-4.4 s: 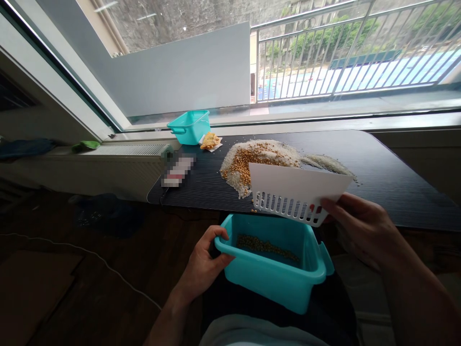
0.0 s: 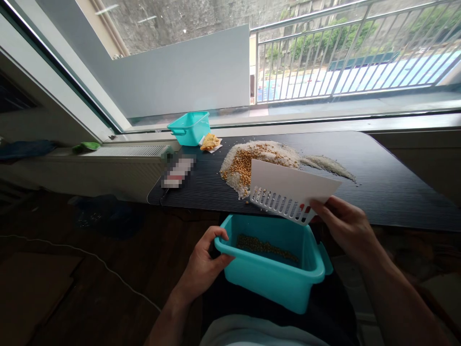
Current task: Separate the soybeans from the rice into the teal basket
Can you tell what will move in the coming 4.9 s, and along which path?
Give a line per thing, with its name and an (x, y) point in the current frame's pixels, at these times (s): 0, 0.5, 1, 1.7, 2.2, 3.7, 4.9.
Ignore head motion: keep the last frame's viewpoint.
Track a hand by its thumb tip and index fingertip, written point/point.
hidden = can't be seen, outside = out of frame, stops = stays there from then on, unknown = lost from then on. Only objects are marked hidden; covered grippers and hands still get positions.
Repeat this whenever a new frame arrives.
white slotted plastic scraper: (290, 189) (304, 187) (318, 185) (304, 174) (305, 171) hidden (303, 167)

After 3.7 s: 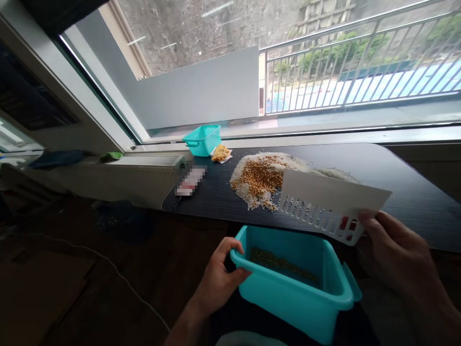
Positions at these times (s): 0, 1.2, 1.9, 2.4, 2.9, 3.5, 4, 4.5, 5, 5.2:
white slotted plastic scraper: hidden (316, 181) (312, 184) (303, 184) (300, 189) (301, 183) (310, 181) (295, 177) (292, 181) (292, 182)
teal basket with green beans: (292, 280) (287, 274) (288, 275) (287, 275) (286, 275) (281, 272) stops
left hand: (254, 261)/(238, 258) (253, 262)/(239, 259) (254, 264)/(240, 259) (254, 264)/(239, 259) (251, 263)/(237, 258) stops

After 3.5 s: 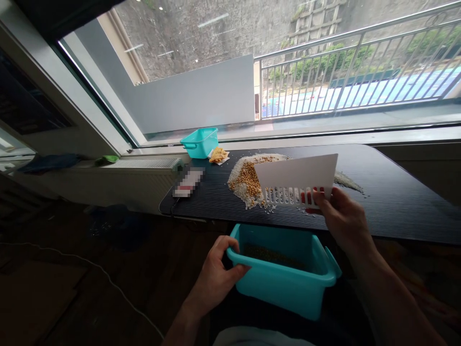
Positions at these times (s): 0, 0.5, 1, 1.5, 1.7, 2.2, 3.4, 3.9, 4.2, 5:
white slotted plastic scraper: (298, 182) (306, 180) (291, 176) (289, 180) (290, 181) (293, 183) (305, 196) (277, 187) (273, 185) (289, 181)
teal basket with green beans: (281, 269) (279, 269) (281, 271) (282, 270) (283, 269) (281, 269) (280, 269) (273, 265) stops
right hand: (308, 189)/(304, 191) (313, 186)/(315, 188) (301, 182)/(301, 186) (299, 184)/(299, 188) (301, 188)/(300, 190) (305, 189)/(304, 191) (323, 201)/(319, 202) (292, 194)/(288, 195) (287, 193)/(284, 195) (299, 189)/(299, 190)

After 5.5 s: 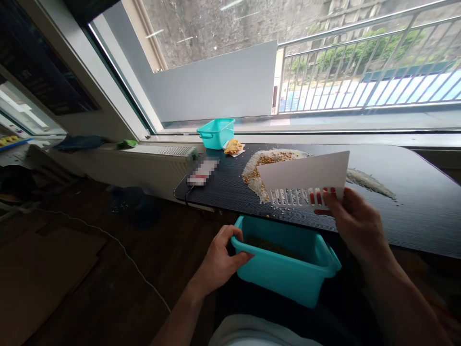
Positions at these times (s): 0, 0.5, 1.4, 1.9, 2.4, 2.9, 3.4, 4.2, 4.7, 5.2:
white slotted plastic scraper: (306, 181) (293, 184) (304, 199) (348, 183) (325, 181) (307, 180) (308, 187) (337, 178) (356, 172) (349, 186)
teal basket with green beans: (283, 259) (283, 260) (282, 261) (283, 261) (286, 263) (286, 263) (291, 266) stops
left hand: (249, 251)/(240, 245) (249, 250)/(239, 244) (249, 249)/(237, 245) (251, 250)/(238, 247) (254, 251)/(241, 247) (253, 251)/(242, 246) (256, 254)/(245, 247) stops
right hand: (320, 189)/(316, 191) (310, 194)/(305, 193) (322, 209)/(313, 210) (347, 193)/(344, 199) unknown

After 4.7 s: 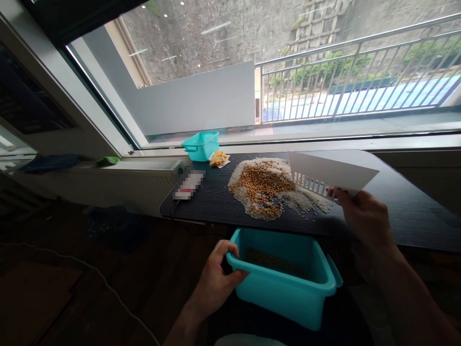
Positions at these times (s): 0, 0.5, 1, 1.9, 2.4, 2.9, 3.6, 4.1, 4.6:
white slotted plastic scraper: (329, 175) (324, 188) (300, 189) (326, 196) (326, 198) (360, 199) (326, 204) (304, 208) (319, 203)
teal basket with green beans: (282, 275) (281, 275) (282, 276) (282, 276) (283, 276) (286, 277) stops
right hand: (331, 187)/(332, 195) (327, 201)/(333, 213) (304, 199)/(304, 204) (330, 211)/(337, 219) (330, 210)/(333, 215) (357, 212)/(361, 219) unknown

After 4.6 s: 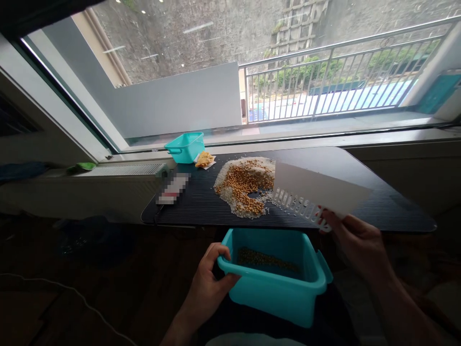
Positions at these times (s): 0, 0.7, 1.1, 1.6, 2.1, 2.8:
white slotted plastic scraper: (299, 198) (315, 190) (325, 178) (333, 167) (307, 198) (326, 167)

